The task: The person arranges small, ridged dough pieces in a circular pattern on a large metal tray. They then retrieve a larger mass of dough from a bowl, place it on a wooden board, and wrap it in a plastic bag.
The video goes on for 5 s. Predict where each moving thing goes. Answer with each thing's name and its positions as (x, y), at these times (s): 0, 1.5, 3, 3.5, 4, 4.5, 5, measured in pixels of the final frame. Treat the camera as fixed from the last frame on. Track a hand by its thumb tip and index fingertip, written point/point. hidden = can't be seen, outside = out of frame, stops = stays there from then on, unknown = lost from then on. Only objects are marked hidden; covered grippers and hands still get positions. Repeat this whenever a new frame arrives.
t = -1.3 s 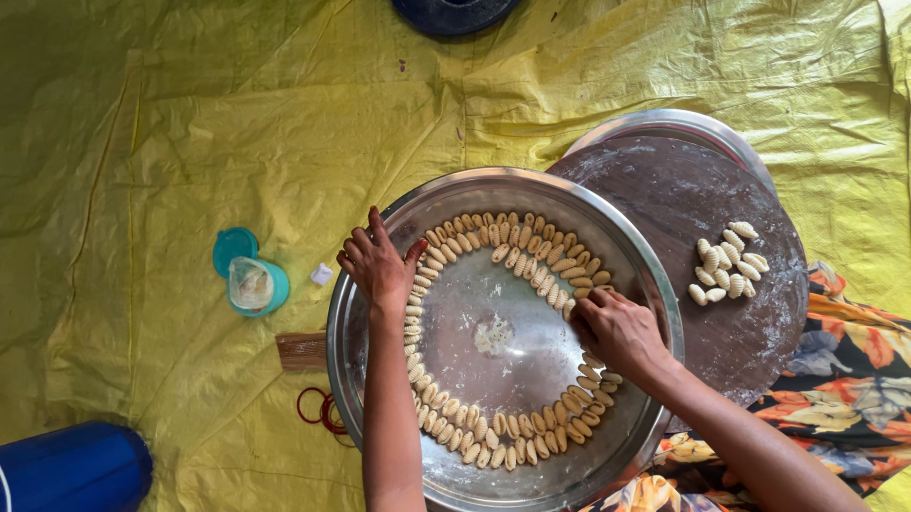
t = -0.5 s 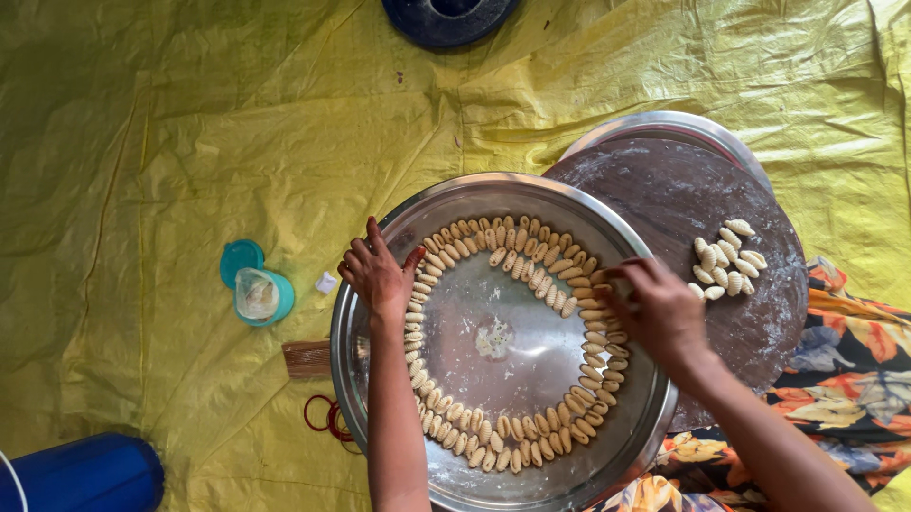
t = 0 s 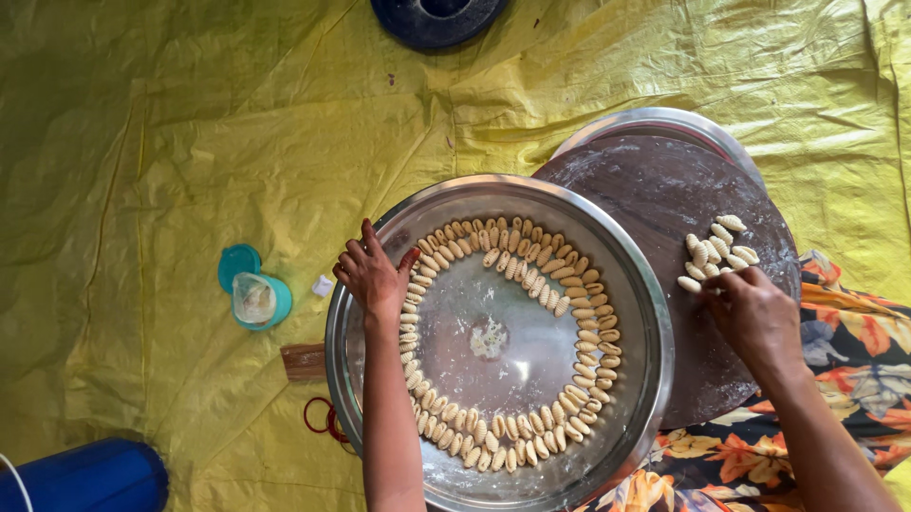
ridged dough piece: (710, 289) (540, 301) stops
ridged dough piece: (689, 284) (694, 283) (555, 282) stops
ridged dough piece: hidden hidden hidden (693, 277) (693, 277) (706, 268) (581, 273)
left hand: (419, 248)/(361, 222) (420, 248)/(361, 221) (426, 266)/(358, 236) stops
right hand: (702, 296)/(706, 284) (688, 289)/(691, 268) (568, 280)/(552, 269) (564, 275)/(561, 267) (698, 259)/(702, 248) (689, 263)/(702, 251) (580, 277)/(576, 265)

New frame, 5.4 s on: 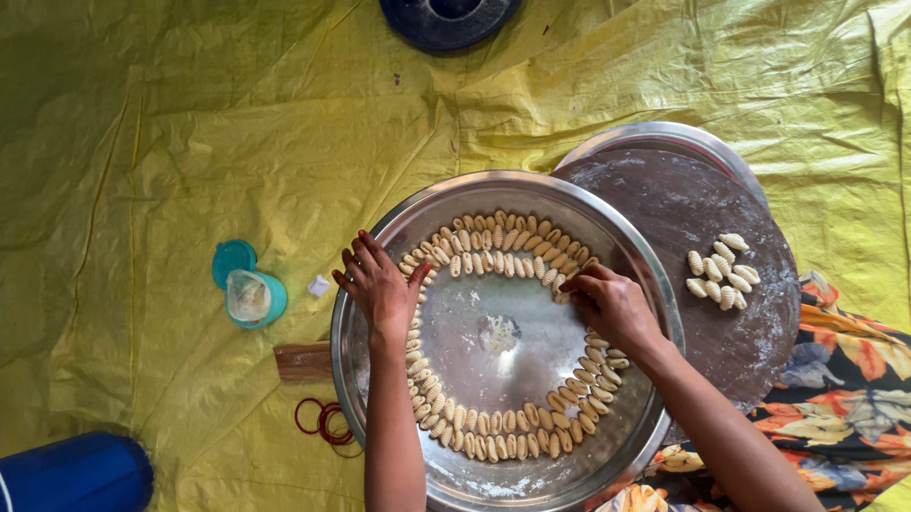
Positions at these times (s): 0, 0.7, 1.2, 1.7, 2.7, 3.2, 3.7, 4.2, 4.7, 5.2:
ridged dough piece: (696, 287) (696, 287) (690, 258) (607, 271) (568, 307) (573, 313) stops
ridged dough piece: hidden hidden hidden (706, 286) (706, 286) (694, 280) (696, 269) (587, 287) (563, 297) (563, 297)
right hand: (573, 297)/(564, 287) (573, 285)/(575, 277) (680, 263)/(687, 240) (616, 278)/(616, 263) (576, 300)/(576, 292) (687, 284)/(699, 270) (700, 276)/(701, 263) (598, 294)/(584, 275) (573, 306)/(569, 290) (580, 324)/(566, 301)

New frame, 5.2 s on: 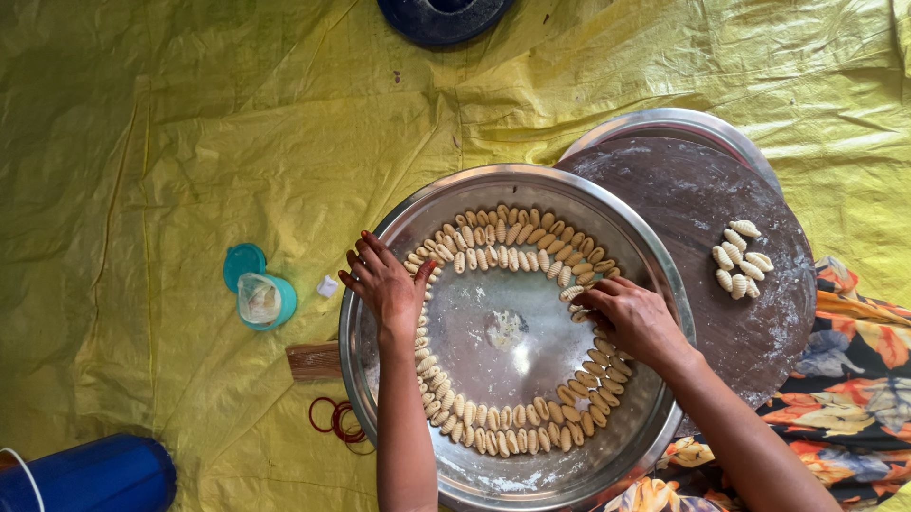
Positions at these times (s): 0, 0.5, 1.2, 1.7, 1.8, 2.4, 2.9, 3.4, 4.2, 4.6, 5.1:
ridged dough piece: (722, 257) (722, 257) (722, 257) (721, 258) (719, 254) (600, 318) (583, 327) stops
ridged dough piece: (744, 228) (744, 228) (744, 228) (744, 228) (744, 228) (744, 228) (744, 228) (744, 228) (760, 235) (639, 285) (586, 338)
right hand: (591, 320)/(576, 297) (582, 311)/(579, 293) (605, 302)/(600, 280) (706, 268)/(722, 243) (701, 269)/(716, 244) (597, 320)/(596, 315) (596, 331)/(593, 320) (639, 288)/(634, 284) (753, 240)/(756, 229) (646, 294)/(638, 286) (600, 342)/(600, 334)

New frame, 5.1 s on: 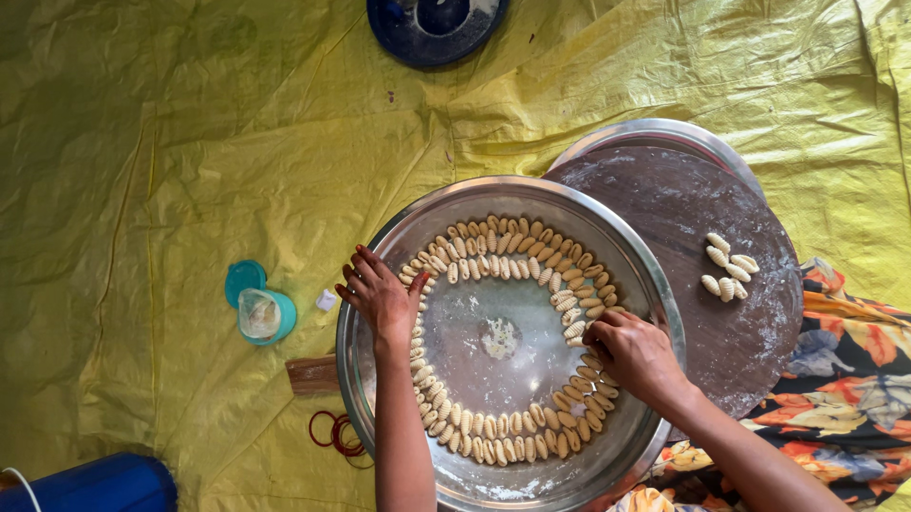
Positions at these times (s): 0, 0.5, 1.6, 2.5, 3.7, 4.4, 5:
ridged dough piece: (710, 284) (710, 284) hidden (568, 350) stops
ridged dough piece: (726, 289) (726, 289) (726, 289) (726, 289) (716, 303) (569, 361) (566, 367)
right hand: (591, 345)/(590, 337) (570, 344)/(561, 329) (671, 282)/(674, 253) (573, 359)/(573, 348) (703, 308)/(721, 289) (568, 368)/(566, 357) (565, 370)/(570, 353)

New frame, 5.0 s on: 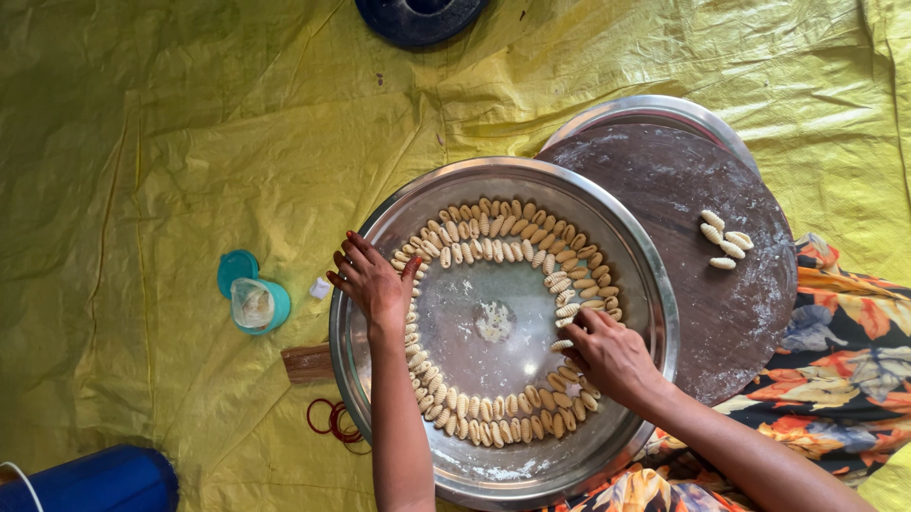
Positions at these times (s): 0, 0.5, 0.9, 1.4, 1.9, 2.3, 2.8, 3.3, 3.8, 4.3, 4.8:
large steel tray: (503, 331) (502, 329) (501, 331) (503, 332) (505, 331) (506, 332) (498, 322) (486, 305) (487, 295) (495, 294) (494, 298)
ridged dough piece: (722, 263) (722, 263) (716, 261) (658, 272) (558, 354) (557, 355) (571, 349) hidden hidden hidden hidden
ridged dough piece: (739, 240) (739, 240) (739, 240) (739, 240) (739, 240) (739, 240) (739, 240) (731, 257) (583, 243) (549, 271) (562, 277)
left hand: (420, 255)/(346, 233) (419, 254)/(347, 231) (421, 254)/(347, 231) (421, 256)/(347, 234) (421, 257)/(346, 234) (421, 258)/(347, 235) (409, 260)/(332, 248) (387, 284)/(307, 300) (400, 281)/(321, 296) (407, 229)/(341, 211) (410, 234)/(341, 215)
right hand: (563, 351)/(568, 333) (558, 342)/(570, 327) (705, 264)/(710, 245) (656, 275)/(662, 255) (562, 364)/(558, 354) (574, 364)/(563, 354) (728, 244)/(735, 229) (724, 260)/(739, 242) (604, 244)/(602, 236) (554, 267)/(549, 256) (554, 257)/(558, 249)

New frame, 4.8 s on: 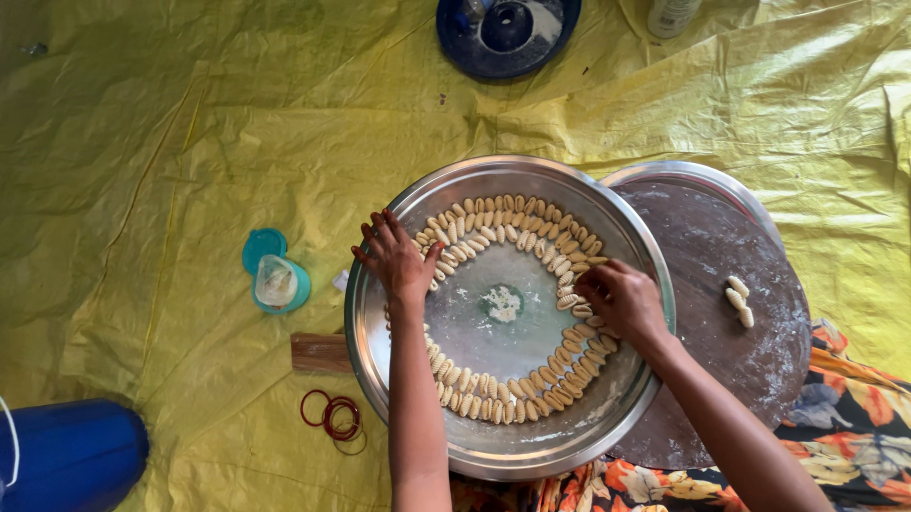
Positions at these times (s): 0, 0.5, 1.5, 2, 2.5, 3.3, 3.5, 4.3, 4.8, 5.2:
ridged dough piece: (746, 316) (751, 313) (557, 310) (556, 313) (565, 304) stops
ridged dough piece: (735, 299) (735, 299) (735, 299) (735, 299) (742, 286) (705, 254) (627, 272) (566, 315) stops
ridged dough piece: (739, 286) (739, 286) (739, 286) (739, 286) (739, 286) (739, 286) (739, 286) (698, 279) (680, 275) (692, 274)
right hand: (578, 286)/(583, 280) (739, 311)/(769, 285) (559, 317)/(552, 302) (560, 318)/(556, 305) (720, 273)/(740, 261) (707, 258)/(710, 250) (630, 282)/(624, 266) (671, 253)/(672, 243) (687, 255)/(684, 243) (585, 304)/(577, 288)

